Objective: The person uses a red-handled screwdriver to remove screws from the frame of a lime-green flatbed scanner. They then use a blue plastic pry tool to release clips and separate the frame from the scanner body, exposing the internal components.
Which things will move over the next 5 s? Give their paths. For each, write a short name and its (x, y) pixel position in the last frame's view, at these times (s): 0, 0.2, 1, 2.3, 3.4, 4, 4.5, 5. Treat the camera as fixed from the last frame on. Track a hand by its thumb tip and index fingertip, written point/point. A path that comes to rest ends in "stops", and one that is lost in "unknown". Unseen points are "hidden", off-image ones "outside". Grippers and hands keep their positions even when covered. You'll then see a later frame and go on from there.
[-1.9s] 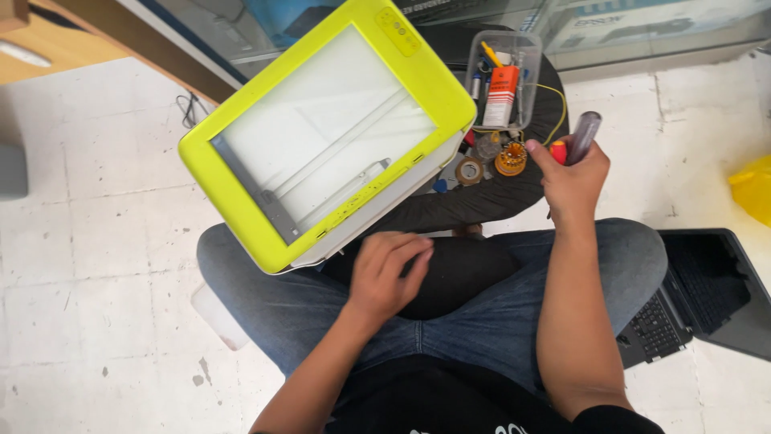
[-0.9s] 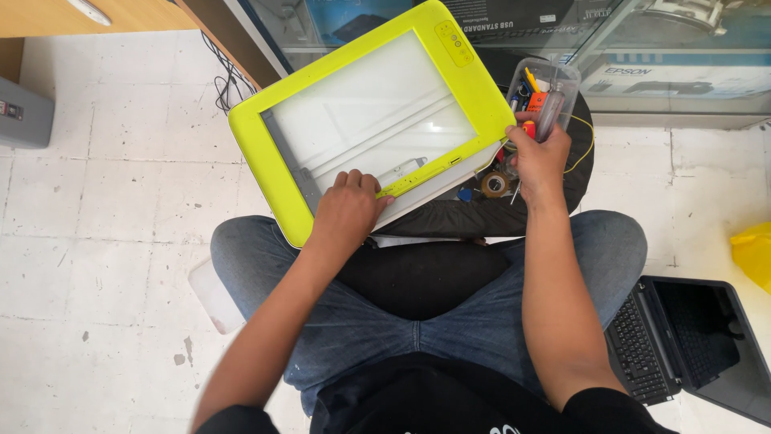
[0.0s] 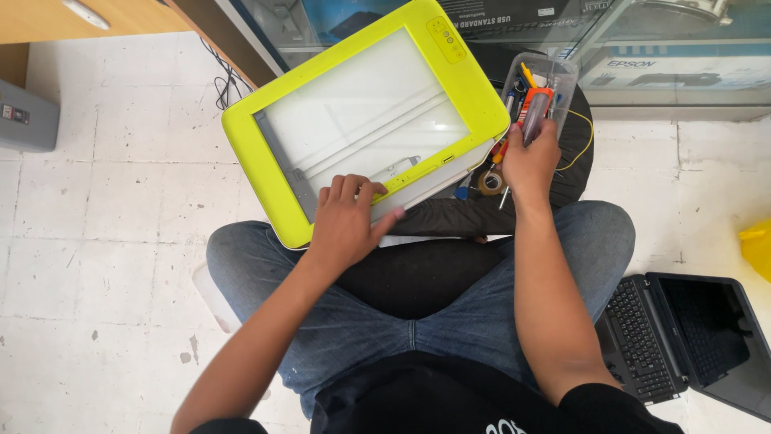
blue plastic pry tool: (463, 192) (463, 192) hidden (390, 259) hidden hidden hidden hidden
left hand: (394, 212)/(380, 190) (390, 220)/(380, 189) (473, 216)/(476, 189) (368, 271)/(362, 254) (334, 242)/(320, 222) (337, 225)/(329, 213) (381, 253)/(344, 209) (365, 237)/(343, 213)
right hand: (514, 123)/(527, 123) (495, 138)/(512, 136) (514, 136)/(526, 130) (378, 265)/(371, 253) (372, 221)/(371, 195) (381, 209)/(377, 200) (378, 234)/(380, 184) (398, 233)/(393, 184)

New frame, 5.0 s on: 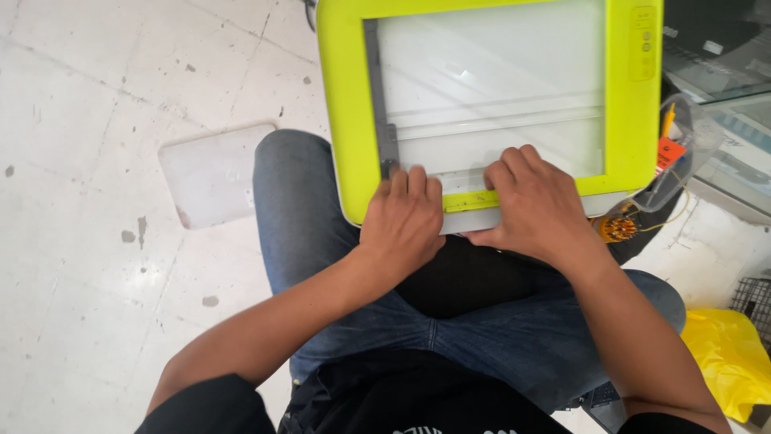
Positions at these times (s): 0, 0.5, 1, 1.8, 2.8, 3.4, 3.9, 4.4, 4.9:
lime-green scanner top with glass: (488, 99) (478, 94) (471, 82) (472, 94) (489, 95) (490, 95) (513, 85) (514, 84) (487, 85)
left hand: (433, 229)/(422, 195) (540, 215)/(550, 176) (635, 182)/(669, 158) (593, 200)/(586, 185) (641, 198)/(625, 191) (613, 213)/(617, 201) (564, 210)/(626, 183) (493, 99)/(501, 41) outside
right hand: (474, 243)/(495, 188) (678, 168)/(680, 163) (633, 187)/(647, 162) (645, 173)/(649, 158) (669, 176)/(663, 151) (651, 164)/(659, 147) (694, 178)/(720, 144) (723, 178)/(735, 142) (688, 154)/(675, 141)

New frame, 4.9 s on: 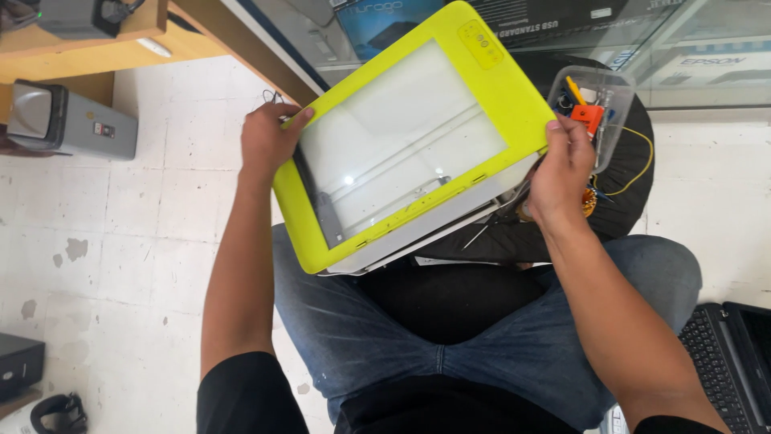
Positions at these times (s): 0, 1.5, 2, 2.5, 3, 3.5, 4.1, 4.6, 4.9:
lime-green scanner top with glass: (410, 140) (388, 137) (415, 163) (524, 308) (490, 313) (446, 264) (372, 312) (396, 322) (394, 323)
left hand: (310, 111)/(299, 112) (259, 289)/(193, 244) (269, 290)/(229, 248) (316, 337)/(298, 337) (308, 355)/(288, 354) (259, 363)/(239, 355) (248, 405)/(259, 360) (272, 392)/(286, 357) (273, 360)/(242, 320)
right hand: (554, 123)/(546, 117) (594, 140)/(564, 130) (658, 175)/(605, 120) (613, 171)/(563, 115) (518, 191)/(485, 151) (582, 220)/(555, 167) (518, 292)/(532, 302) (534, 322)/(560, 336) (525, 314)/(563, 321)

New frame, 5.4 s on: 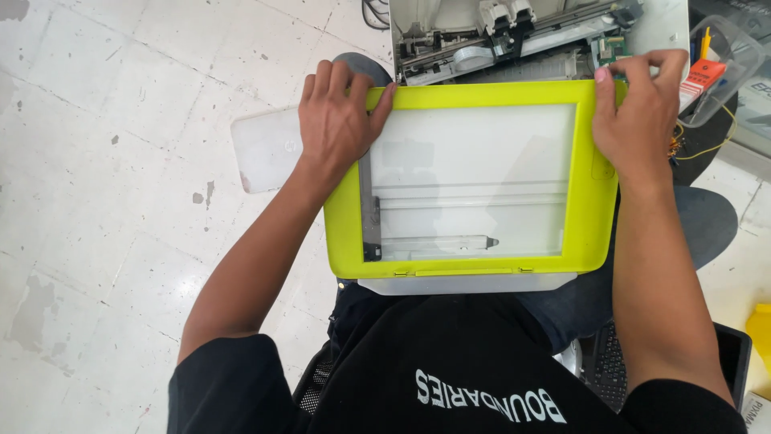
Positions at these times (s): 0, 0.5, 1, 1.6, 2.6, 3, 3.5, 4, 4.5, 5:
lime-green scanner top with glass: (475, 183) (473, 186) (480, 195) (477, 197) (498, 223) (507, 224) (509, 224) (536, 222) (575, 215) (573, 222)
left hand: (395, 82)/(364, 92) (405, 88)/(368, 87) (407, 99)/(366, 96) (375, 81)/(364, 99) (381, 177)/(383, 145) (478, 189)/(487, 143) (584, 212)/(590, 169) (708, 210)/(713, 197) (746, 217)/(700, 214) (735, 227)/(675, 250)
right hand: (605, 71)/(613, 70) (640, 62)/(640, 91) (676, 70)/(678, 102) (580, 65)/(607, 73) (442, 192)/(518, 154) (482, 185)/(532, 148) (647, 207)/(723, 166) (689, 218)/outside outside outside

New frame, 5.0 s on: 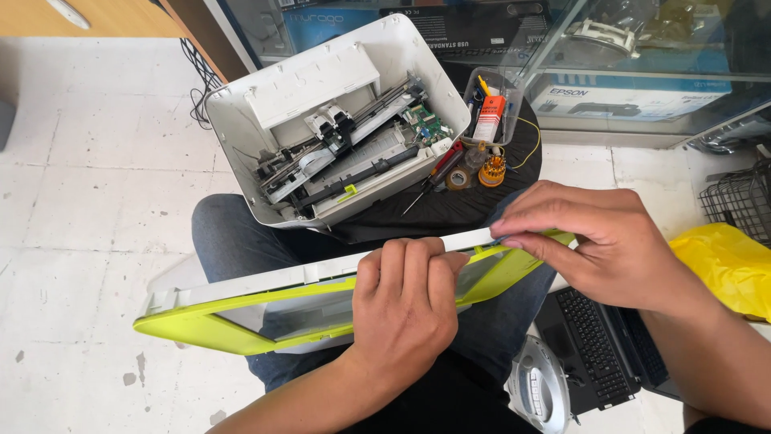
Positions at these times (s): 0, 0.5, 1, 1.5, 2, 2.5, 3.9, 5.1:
lime-green scanner top with glass: (355, 292) (349, 284) (354, 285) (344, 290) (335, 295) (341, 299) (365, 296) (359, 288)
blue plastic pry tool: (496, 237) hidden hidden hidden hidden (541, 235) (574, 254) (575, 238)
left hand: (464, 247)/(440, 280) (455, 239)/(429, 271) (466, 259)/(442, 287) (469, 265)/(454, 281) (468, 269)/(457, 286) (491, 271)/(488, 261) (557, 275)/(530, 269) (557, 272)/(517, 251)
right hand: (507, 245)/(493, 229) (537, 224)/(515, 219) (545, 239)/(538, 219) (545, 245)/(531, 235) (551, 255)/(533, 237) (548, 241)/(536, 237) (580, 261)/(574, 245) (578, 238)/(572, 227)

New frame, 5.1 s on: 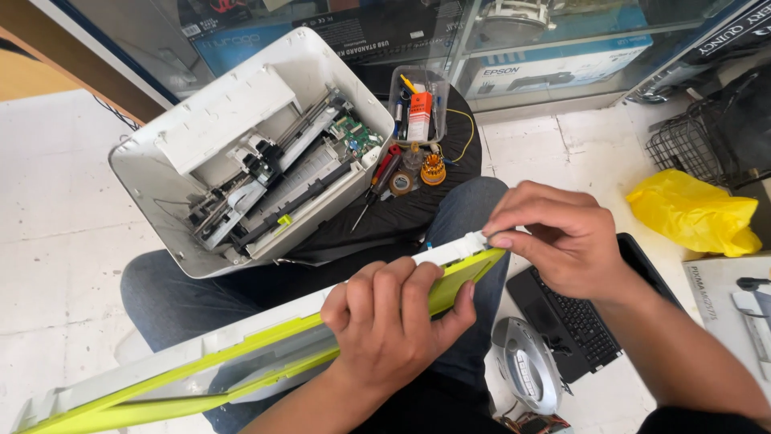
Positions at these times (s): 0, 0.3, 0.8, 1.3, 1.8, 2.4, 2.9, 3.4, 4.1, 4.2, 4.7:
lime-green scanner top with glass: (267, 347) (324, 320) (341, 317) (320, 314) (325, 295) (333, 334) (308, 345) (297, 348) (308, 300) (310, 303) (306, 309)
blue plastic pry tool: (490, 240) (515, 251) (525, 262) (510, 245) (462, 244) (524, 275) (505, 290) (493, 296) (501, 226) (500, 225) (516, 222)
left hand: (471, 284)/(430, 269) (484, 291)/(439, 281) (503, 289)/(446, 291) (480, 269)/(426, 268) (455, 239)/(397, 237) (493, 311)/(442, 312) (500, 315)/(441, 310) (506, 316)/(451, 310) (389, 241)/(414, 222) (390, 241)/(408, 224) (400, 251)/(408, 239)
right hand: (493, 239)/(486, 229) (522, 255)/(514, 241) (531, 263)/(525, 250) (510, 246)/(499, 237) (462, 247)/(449, 239) (535, 273)/(522, 267) (520, 294)/(501, 274) (509, 296)/(482, 281) (501, 226)/(493, 215) (495, 223)/(492, 213) (510, 223)/(513, 208)

